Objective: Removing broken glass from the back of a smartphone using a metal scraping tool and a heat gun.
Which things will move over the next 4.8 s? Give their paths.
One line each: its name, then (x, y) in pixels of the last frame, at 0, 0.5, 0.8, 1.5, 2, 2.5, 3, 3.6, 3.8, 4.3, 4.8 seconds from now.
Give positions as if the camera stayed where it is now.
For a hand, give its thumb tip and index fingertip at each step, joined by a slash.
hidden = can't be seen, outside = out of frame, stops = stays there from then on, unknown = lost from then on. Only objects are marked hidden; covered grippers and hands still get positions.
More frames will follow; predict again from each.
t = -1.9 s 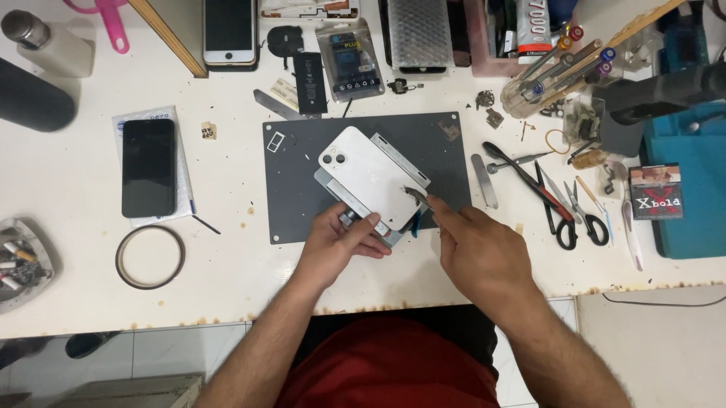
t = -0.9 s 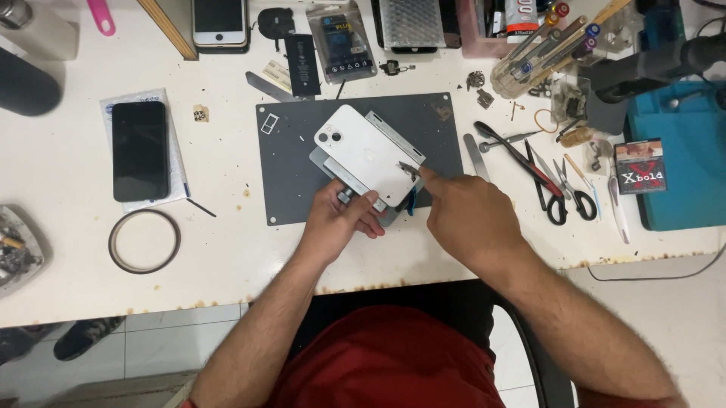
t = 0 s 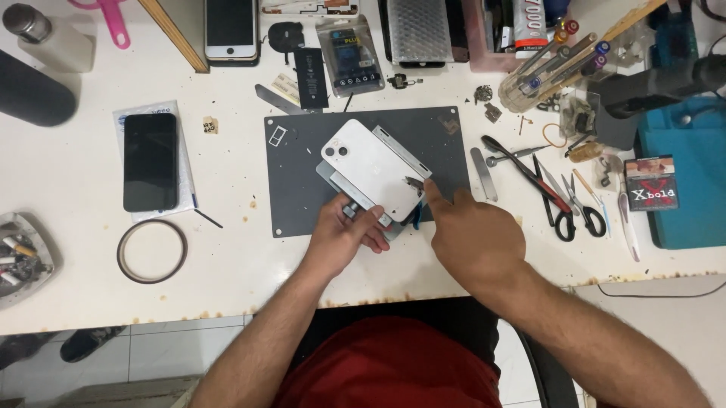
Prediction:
right hand: (453, 215)/(441, 197) (455, 213)/(441, 195) (446, 216)/(433, 194) (451, 208)/(440, 197) (451, 206)/(438, 195) (458, 205)/(438, 188) (450, 202)/(437, 194) (458, 197)/(439, 184) (457, 201)/(439, 190) (454, 208)/(441, 193) (452, 204)/(433, 187)

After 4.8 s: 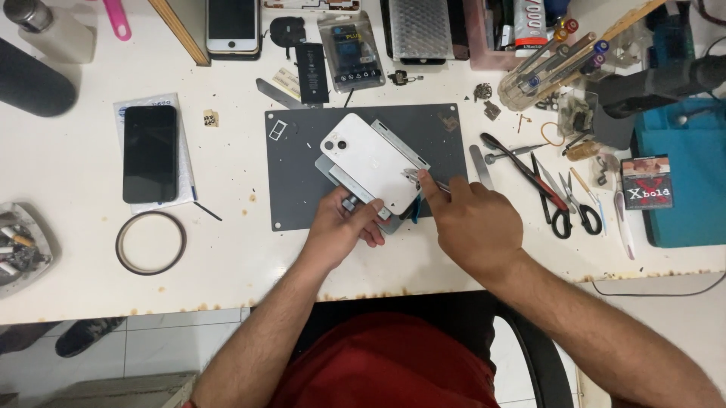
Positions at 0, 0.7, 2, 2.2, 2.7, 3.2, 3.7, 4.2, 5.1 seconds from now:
white smartphone in metal clamp holder: (372, 164) (371, 163) (383, 156) (382, 156) (394, 161) stops
metal scraping tool: (419, 176) (419, 175) (434, 172) (445, 138) (453, 174) (451, 225) (411, 184) (397, 184) (392, 178)
left hand: (381, 203)/(375, 204) (381, 200)/(375, 202) (357, 187)/(349, 177) (352, 185)/(348, 179) (359, 134)/(356, 143) (339, 184)/(339, 208) (387, 195)/(398, 201) (389, 193)/(406, 198) (388, 193)/(404, 197)
right hand: (451, 199)/(432, 182) (449, 199)/(432, 183) (448, 182)/(441, 176) (424, 151)/(427, 148) (417, 186)/(424, 196) (430, 230)/(432, 240) (430, 194)/(426, 184) (426, 199)/(412, 186) (426, 207)/(408, 183)

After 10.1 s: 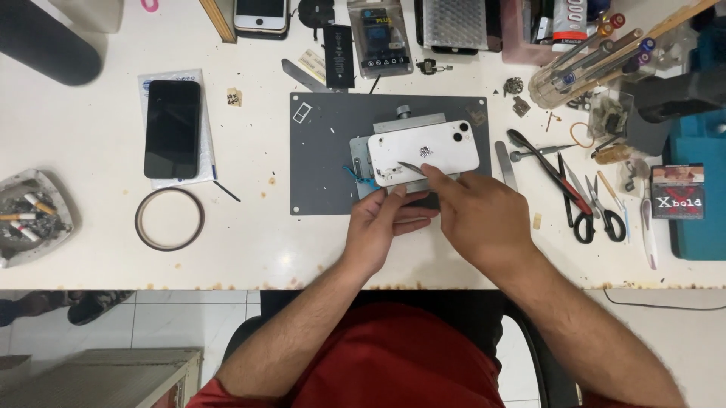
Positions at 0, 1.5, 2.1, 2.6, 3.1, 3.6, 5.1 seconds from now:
metal scraping tool: (415, 168) (424, 139) (415, 157) (431, 165) (414, 175) stops
right hand: (449, 190)/(433, 174) (440, 155)/(438, 151) (439, 177)/(435, 165) (456, 181)/(451, 167) (443, 197)/(432, 182) (449, 195)/(436, 181) (441, 195)/(433, 181)

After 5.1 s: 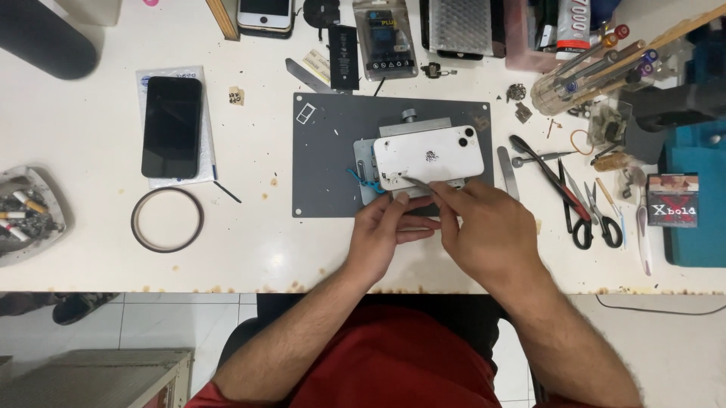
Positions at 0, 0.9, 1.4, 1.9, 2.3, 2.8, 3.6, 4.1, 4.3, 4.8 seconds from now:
white smartphone in metal clamp holder: (429, 156) (457, 164) stops
metal scraping tool: (420, 184) hidden hidden hidden (670, 183) (533, 165) (429, 180) (426, 173) stops
black heat gun with hose: hidden hidden hidden outside (611, 109) (507, 70) (503, 67) (490, 71) (499, 66) (495, 63)
left hand: (404, 194)/(420, 205) (350, 240)/(343, 241) (340, 231)/(337, 230) (484, 223)/(486, 179) (546, 161)/(627, 69) (562, 94)/(530, 92) (558, 86)/(479, 116) (553, 80)/(469, 112) (561, 79)/(483, 109) (560, 78)/(484, 107)

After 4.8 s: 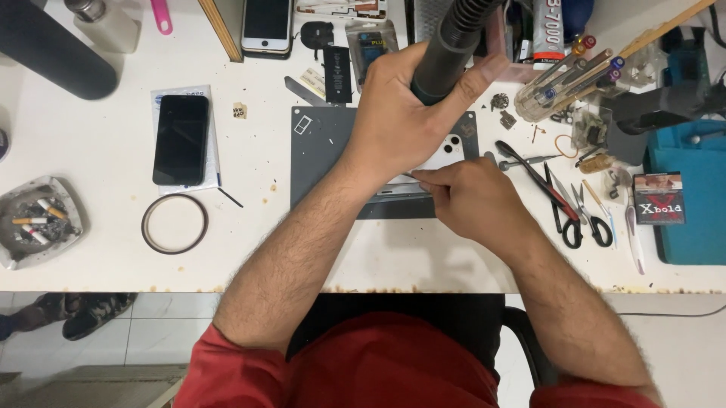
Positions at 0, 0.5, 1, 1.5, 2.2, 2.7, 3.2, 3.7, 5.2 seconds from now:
black heat gun with hose: (442, 62) (440, 64) (439, 60) (434, 60) (430, 56) (423, 53) (435, 57) (438, 62) (446, 54)
left hand: (495, 72)/(438, 101) (491, 71)/(458, 96) (485, 69)/(448, 101) (483, 66)/(455, 99) (483, 57)/(421, 92) (480, 56)/(418, 90) (483, 71)/(442, 101) (485, 70)/(445, 103) (491, 68)/(460, 86)
right hand: (441, 182)/(413, 175) (440, 188)/(413, 175) (445, 197)/(411, 173) (447, 187)/(412, 172) (442, 195)/(409, 171) (441, 185)/(409, 171) (437, 183)/(409, 171) (443, 194)/(406, 167) (434, 190)/(411, 169)

